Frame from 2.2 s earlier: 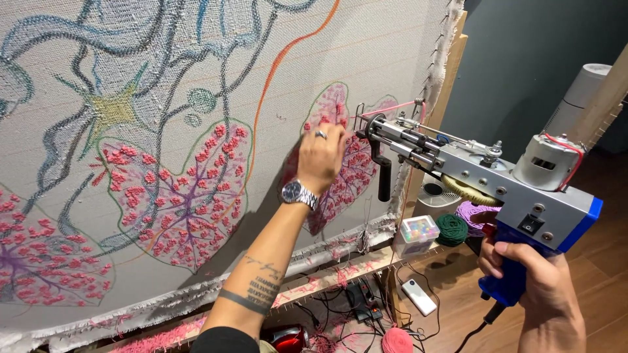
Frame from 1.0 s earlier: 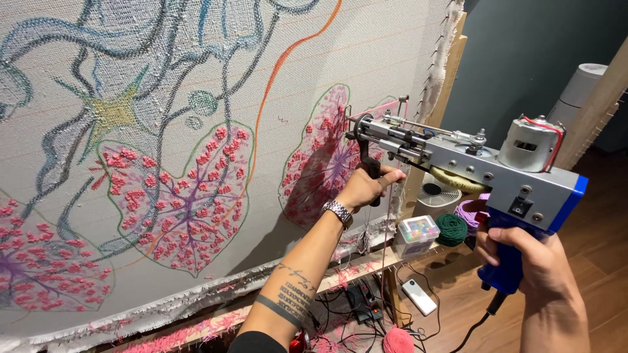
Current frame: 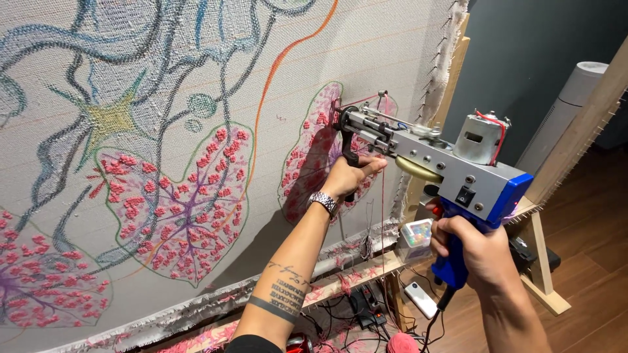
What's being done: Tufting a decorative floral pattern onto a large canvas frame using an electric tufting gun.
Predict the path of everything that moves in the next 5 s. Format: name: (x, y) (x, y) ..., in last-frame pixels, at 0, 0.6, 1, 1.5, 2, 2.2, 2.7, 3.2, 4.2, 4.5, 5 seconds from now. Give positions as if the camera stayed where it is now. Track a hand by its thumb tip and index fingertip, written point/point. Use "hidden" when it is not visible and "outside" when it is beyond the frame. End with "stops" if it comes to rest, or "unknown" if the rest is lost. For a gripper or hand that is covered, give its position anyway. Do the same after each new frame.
blue and silver tufting gun: (439, 165) (451, 158) (496, 173) (479, 168) (437, 165) (431, 165) (438, 160) (468, 160) (474, 167) (441, 160) (437, 160)
left hand: (382, 165)/(382, 164) (384, 154)/(385, 145) (408, 173)/(413, 176) (402, 183)/(403, 187) (390, 166)/(387, 163) (387, 162)/(384, 160) (388, 155)/(383, 149) (391, 157)/(400, 159) (402, 186)/(399, 184) (390, 167)/(386, 165) (387, 161)/(385, 156)
right hand: (443, 219)/(437, 212) (457, 214)/(458, 207) (514, 238)/(506, 221) (498, 230)/(493, 221) (450, 220)/(447, 216) (443, 223)/(437, 213) (446, 212)/(441, 204) (484, 223)/(480, 209) (495, 229)/(489, 219) (453, 217)/(452, 211) (447, 214)/(444, 211)

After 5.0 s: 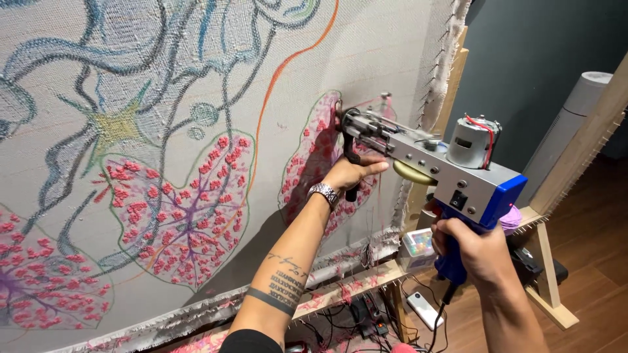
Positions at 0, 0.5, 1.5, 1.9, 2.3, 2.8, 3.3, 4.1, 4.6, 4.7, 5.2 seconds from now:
blue and silver tufting gun: (434, 167) (458, 170) (511, 194) (505, 206) (505, 213) (487, 222) (484, 229) (486, 241) (485, 233) (486, 233) (484, 192)
left hand: (386, 167)/(384, 162) (393, 172)/(398, 171) (412, 170)/(400, 165) (348, 130)/(345, 128) (348, 152)/(341, 150) (400, 216)/(401, 198) (386, 226)/(401, 217) (385, 236)/(387, 234) (404, 223)/(386, 230) (406, 221)/(386, 229) (374, 192)/(372, 205)
right hand: (442, 219)/(440, 216) (472, 230)/(472, 223) (523, 260)/(494, 245) (521, 272)/(491, 245) (518, 277)/(486, 252) (507, 280)/(475, 263) (508, 284)/(495, 261) (513, 297)/(487, 273) (515, 293)/(490, 267) (516, 290)/(490, 273) (508, 256)/(494, 239)

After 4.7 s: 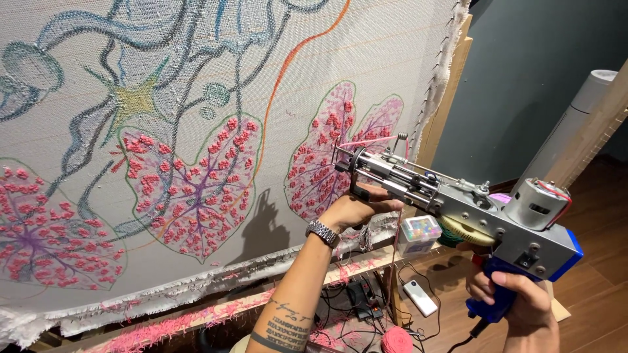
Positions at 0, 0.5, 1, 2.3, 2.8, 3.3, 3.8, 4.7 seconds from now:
blue and silver tufting gun: (478, 220) (479, 180) (466, 172) (429, 151) (483, 161) (507, 161) (478, 160) (420, 158)
left hand: (401, 205)/(382, 212) (373, 176)/(369, 189) (368, 171)/(365, 189) (352, 147)/(353, 160) (393, 171)/(397, 175) (402, 163)/(407, 162) (393, 175)/(397, 179) (375, 158)/(374, 161)
right hand: (501, 275)/(479, 259) (496, 241)/(485, 226) (481, 230)/(471, 212) (428, 200)/(423, 187) (506, 224)/(499, 211) (528, 233)/(503, 201) (501, 224)/(493, 209) (421, 209)/(417, 201)

